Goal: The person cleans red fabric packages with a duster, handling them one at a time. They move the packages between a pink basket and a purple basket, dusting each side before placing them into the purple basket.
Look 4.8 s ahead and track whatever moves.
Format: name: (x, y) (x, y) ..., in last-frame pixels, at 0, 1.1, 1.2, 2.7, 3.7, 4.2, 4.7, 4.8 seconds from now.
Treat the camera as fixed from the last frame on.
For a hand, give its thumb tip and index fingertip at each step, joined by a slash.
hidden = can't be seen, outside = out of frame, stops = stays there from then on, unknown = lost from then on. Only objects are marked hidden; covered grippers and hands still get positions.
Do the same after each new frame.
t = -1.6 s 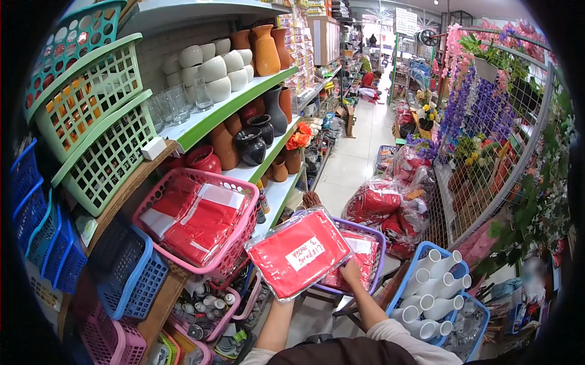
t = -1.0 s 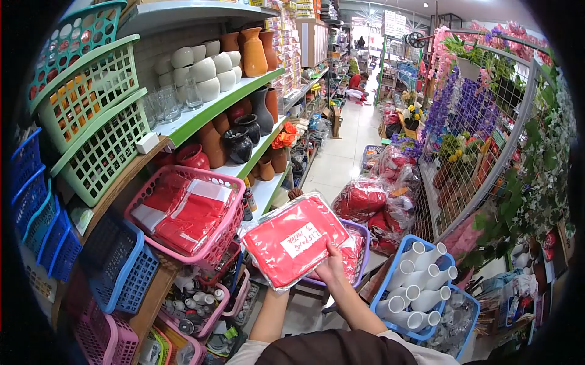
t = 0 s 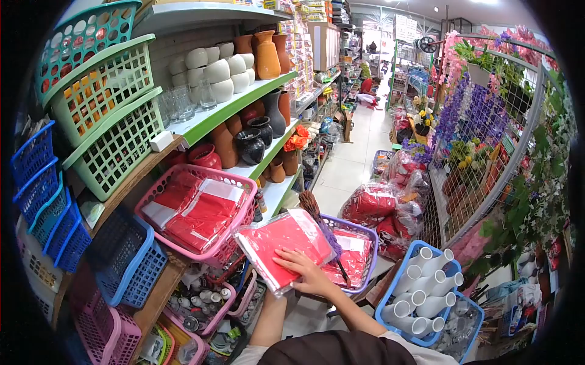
brown and purple feather duster: (325, 234) (329, 231) (330, 229) (287, 254) (290, 250) (293, 248) (279, 254) (299, 230)
right hand: (288, 282)/(277, 259) (336, 263)/(342, 265) (336, 261)/(340, 266) (346, 278)/(349, 274) (347, 278)/(350, 275) (349, 279)/(351, 275) (337, 282)/(340, 278) (338, 270)/(341, 269)

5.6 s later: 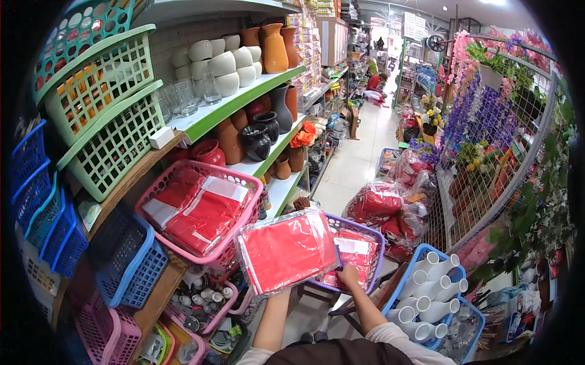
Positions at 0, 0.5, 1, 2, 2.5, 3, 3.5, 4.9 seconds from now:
red fabric package with white label: hidden (298, 246) (283, 237) (194, 202) (189, 203) (178, 195) stops
red fabric package with white label: hidden hidden hidden (299, 262) (299, 262) (299, 262) (299, 262) (304, 244)
brown and purple feather duster: (329, 240) (329, 271) (329, 271) (329, 271) (329, 271) (329, 271) (329, 271) (328, 232)
right hand: (339, 270)/(346, 269) (347, 243)/(342, 235) (329, 234)/(330, 224) (219, 189)/(217, 186) (220, 207)/(223, 204) (206, 204)/(202, 191) (208, 225)/(204, 214) (344, 266)/(350, 267)

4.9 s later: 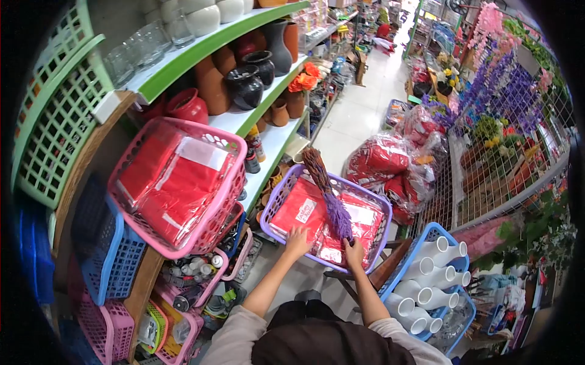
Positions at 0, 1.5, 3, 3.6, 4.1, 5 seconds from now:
red fabric package with white label: (301, 211) (324, 230) hidden hidden hidden hidden
brown and purple feather duster: (329, 198) (376, 193) (289, 238) (290, 245) (296, 240) (286, 250)
left hand: (312, 242)/(307, 228) (314, 258)/(307, 247) unknown
right hand: (345, 240)/(351, 240) (344, 228)/(348, 231) (353, 276)/(357, 265) (357, 276)/(362, 267) (357, 277)/(361, 271) (353, 280)/(357, 272)

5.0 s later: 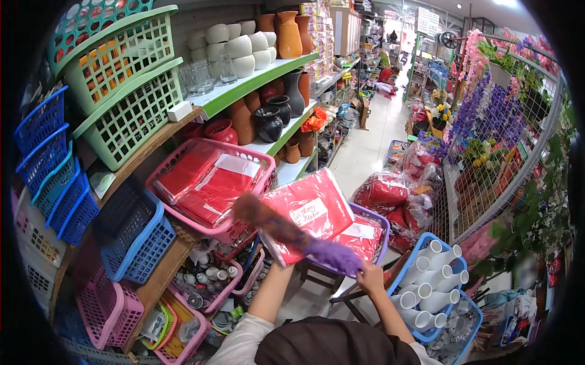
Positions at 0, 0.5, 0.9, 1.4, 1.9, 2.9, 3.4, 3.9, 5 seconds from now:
red fabric package with white label: hidden hidden hidden hidden hidden (362, 203) (302, 230) (296, 241) hidden
brown and purple feather duster: (302, 241) (302, 242) (289, 258) (334, 215) (332, 211) (332, 211) (332, 211) (334, 214) (357, 193)
right hand: (356, 269)/(360, 264) (354, 271)/(358, 265) (347, 277)/(348, 271) (342, 250)/(346, 255) (343, 242)/(343, 242) (382, 226)/(378, 214) (311, 261)/(301, 238) (342, 245)/(351, 238) (362, 250)/(368, 246)

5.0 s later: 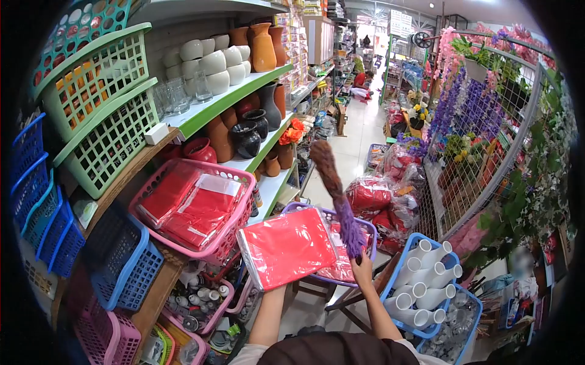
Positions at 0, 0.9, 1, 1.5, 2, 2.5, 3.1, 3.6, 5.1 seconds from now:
brown and purple feather duster: (340, 203) (314, 237) (338, 220) (324, 227) (305, 251) (298, 259) (335, 217) (304, 229) hidden
right hand: (352, 258)/(357, 253) (360, 277)/(362, 274) (363, 274)/(366, 271) (361, 275)/(363, 271) (360, 279)/(363, 276) (361, 276)/(365, 272) (362, 270)/(365, 268) (345, 266)/(347, 262) (352, 234)/(347, 225)

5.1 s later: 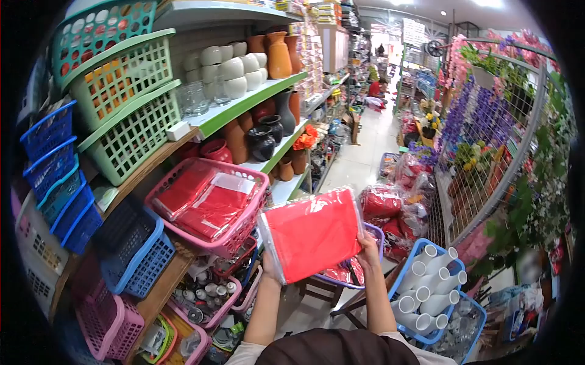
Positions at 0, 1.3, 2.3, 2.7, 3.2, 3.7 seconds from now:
red fabric package with white label: (311, 235) (215, 204) stops
brown and purple feather duster: hidden (317, 229) (317, 229) (332, 229) stops
left hand: (264, 238)/(284, 228) (202, 228)/(187, 222) (258, 254)/(252, 242) (294, 263)/(292, 254) (317, 271)/(312, 262) (320, 261)/(314, 254)
right hand: (358, 234)/(353, 225) (247, 185)/(247, 175) (265, 256)/(257, 245) (346, 263)/(354, 248) (353, 268)/(357, 266) (354, 268)/(357, 265)

